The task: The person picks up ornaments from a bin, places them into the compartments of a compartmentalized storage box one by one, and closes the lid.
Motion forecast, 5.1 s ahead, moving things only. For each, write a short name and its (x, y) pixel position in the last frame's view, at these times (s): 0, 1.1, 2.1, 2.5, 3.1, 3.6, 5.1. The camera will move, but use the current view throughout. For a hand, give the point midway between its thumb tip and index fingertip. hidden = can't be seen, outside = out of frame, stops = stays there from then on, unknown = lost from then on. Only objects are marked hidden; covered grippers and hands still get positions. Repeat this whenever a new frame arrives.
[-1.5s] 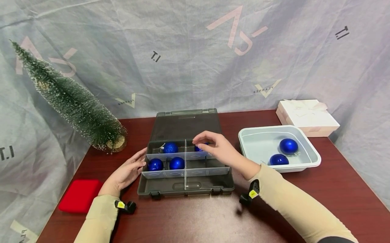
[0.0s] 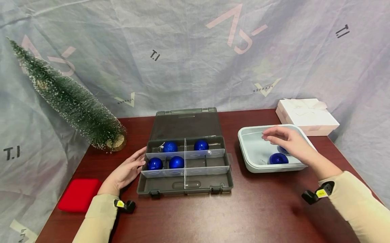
shiny blue ball ornament: (278, 159) (276, 159) (262, 143) (245, 144) (218, 150) (203, 154) (194, 162)
right hand: (267, 137) (277, 157) (265, 140) (250, 140) (221, 147) (205, 152) (203, 156)

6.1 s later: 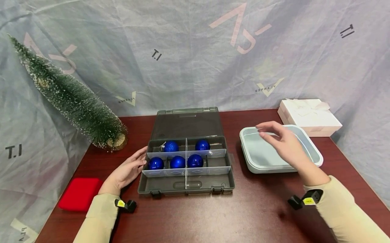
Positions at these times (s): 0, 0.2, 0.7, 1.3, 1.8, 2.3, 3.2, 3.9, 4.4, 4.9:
matte blue ball ornament: (290, 146) (290, 146) (290, 146) (285, 145) (280, 146) (272, 135) (229, 136) (217, 153) (216, 160) (216, 161)
right hand: (260, 130) (274, 127) (289, 130) (284, 139) (282, 143) (276, 133) (234, 135) (219, 155) (220, 156) (227, 127)

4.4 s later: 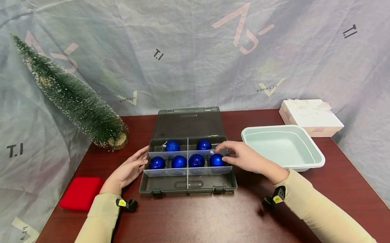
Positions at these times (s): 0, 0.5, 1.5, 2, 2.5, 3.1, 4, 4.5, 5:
translucent gray storage box lid: (189, 123) (189, 123) (189, 123) (188, 124) (188, 119) (187, 113) (186, 113) (185, 116) (186, 123)
left hand: (151, 154) (149, 149) (151, 122) (156, 122) (154, 119) (151, 114) (146, 116) (143, 118) (142, 125)
right hand: (221, 156) (229, 127) (229, 110) (225, 114) (224, 111) (225, 106) (229, 107) (233, 110) (236, 119)

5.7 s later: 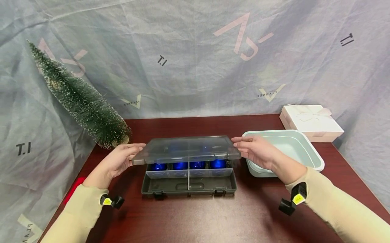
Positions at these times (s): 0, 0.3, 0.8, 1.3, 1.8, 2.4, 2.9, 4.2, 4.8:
translucent gray storage box lid: (188, 148) (189, 155) (190, 159) stops
left hand: (146, 147) (147, 154) (148, 158) (148, 160) (149, 162) (163, 154) (203, 183) stops
right hand: (236, 142) (236, 150) (235, 155) (234, 157) (232, 160) (232, 160) (232, 160) (226, 174) (223, 198)

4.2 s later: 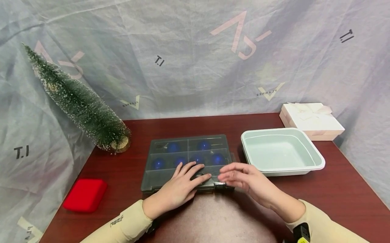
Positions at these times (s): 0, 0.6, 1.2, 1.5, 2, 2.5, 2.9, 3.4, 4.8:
right hand: (225, 174) (222, 198) (224, 198) (224, 199) (223, 197) (222, 198) (225, 200) (223, 199) (224, 194)

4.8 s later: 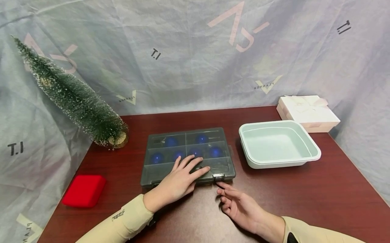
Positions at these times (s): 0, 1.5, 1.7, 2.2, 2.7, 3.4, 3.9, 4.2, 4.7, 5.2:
right hand: (223, 186) (220, 174) (219, 172) (217, 169) (217, 169) (215, 168) (217, 170) (216, 169) (216, 170) (223, 190)

